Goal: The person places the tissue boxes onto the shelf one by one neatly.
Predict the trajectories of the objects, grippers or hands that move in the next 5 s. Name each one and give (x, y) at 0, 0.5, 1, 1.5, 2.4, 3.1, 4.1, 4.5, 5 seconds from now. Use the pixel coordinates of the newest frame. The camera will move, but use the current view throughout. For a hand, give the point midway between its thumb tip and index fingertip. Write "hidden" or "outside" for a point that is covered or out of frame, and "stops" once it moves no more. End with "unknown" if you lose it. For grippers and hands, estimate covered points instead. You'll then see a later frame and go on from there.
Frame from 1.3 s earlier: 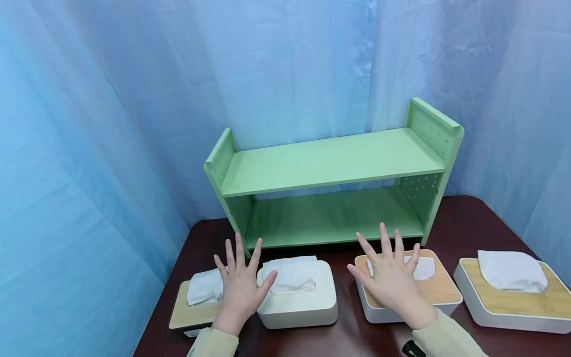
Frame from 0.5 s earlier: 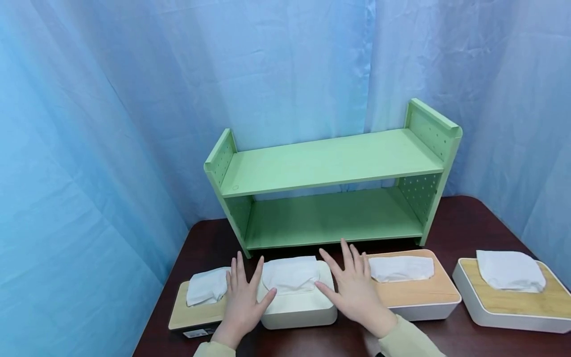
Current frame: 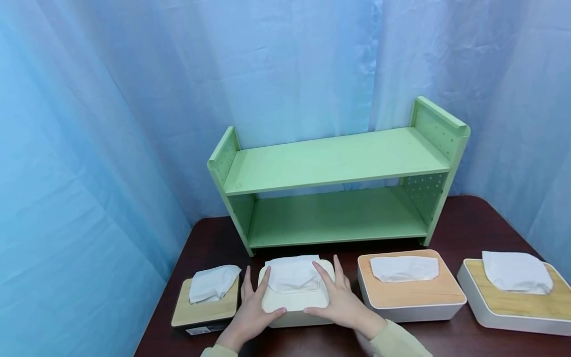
white tissue box: (297, 292) (296, 291) (296, 291) (296, 284) (295, 242) (296, 235) (293, 225) (292, 224) (290, 221)
left hand: (283, 284) (285, 286) (286, 288) (286, 282) (286, 242) (282, 235) (280, 231) (291, 249) unknown
right hand: (313, 283) (314, 291) (314, 290) (314, 284) (313, 241) (316, 235) (320, 228) (316, 250) (311, 244)

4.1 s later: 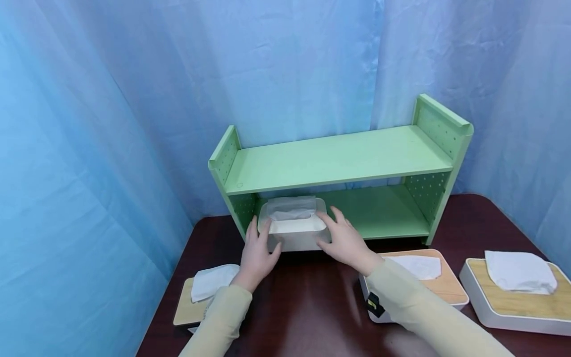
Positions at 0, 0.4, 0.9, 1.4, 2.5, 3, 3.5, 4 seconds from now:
white tissue box: (294, 224) (293, 224) (292, 220) (289, 213) stops
left hand: (281, 230) (292, 249) unknown
right hand: (322, 227) (318, 250) (312, 244) (307, 233) (313, 222) (331, 238) (349, 253) (375, 260)

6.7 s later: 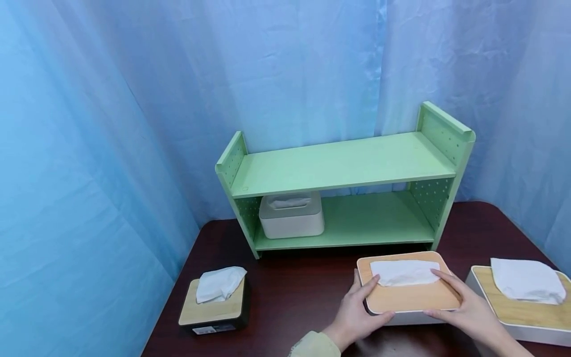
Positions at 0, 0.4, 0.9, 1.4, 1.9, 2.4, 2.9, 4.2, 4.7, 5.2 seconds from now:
white tissue box with orange wooden lid: (411, 288) (396, 270) (377, 256) (373, 249) (377, 239) (375, 229) (375, 225) (373, 216) (371, 208) (370, 208)
left hand: (390, 291) (375, 280) (359, 265) (358, 257) (360, 241) (357, 227) (353, 227) unknown
right hand: (432, 284) (416, 273) (397, 259) (394, 251) (399, 240) (397, 225) (406, 225) (395, 240) (391, 230) (391, 231)

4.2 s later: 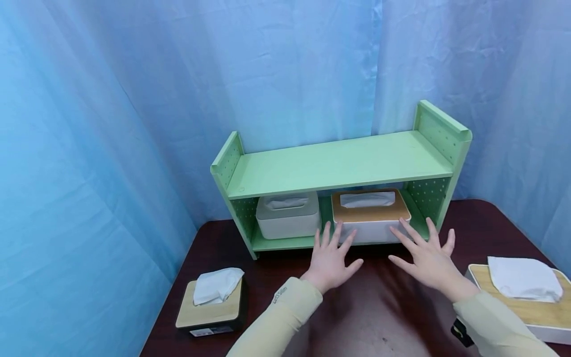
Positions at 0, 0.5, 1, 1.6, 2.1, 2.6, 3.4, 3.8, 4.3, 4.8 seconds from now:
black tissue box with wooden lid: (211, 303) (211, 303) (211, 303) (211, 303) (211, 303) (214, 303) (215, 303) (223, 301) (241, 298) (259, 295)
right hand: (392, 240) (388, 230) (388, 231) (381, 259) (362, 264) (330, 267) (277, 280) (267, 291) (269, 297) (275, 296)

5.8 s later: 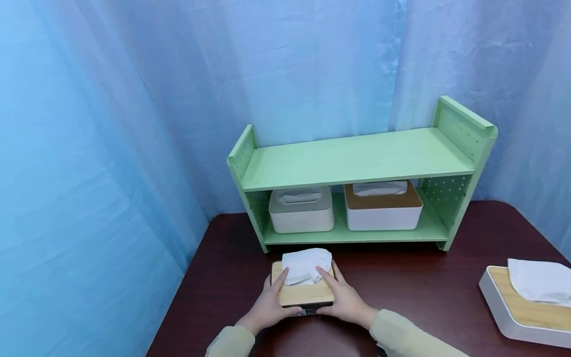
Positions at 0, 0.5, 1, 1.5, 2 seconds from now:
black tissue box with wooden lid: (302, 284) (322, 283) (329, 285) (330, 285) (324, 249)
left hand: (299, 285) (317, 285) (322, 286) (320, 290) (309, 260)
right hand: (320, 287) (339, 287) (347, 289) (347, 291) (346, 259)

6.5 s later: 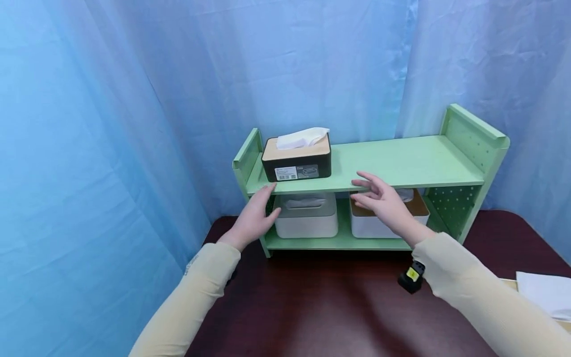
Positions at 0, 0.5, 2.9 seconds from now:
left hand: (283, 195) (305, 237) (400, 280)
right hand: (358, 182) (376, 236) unknown

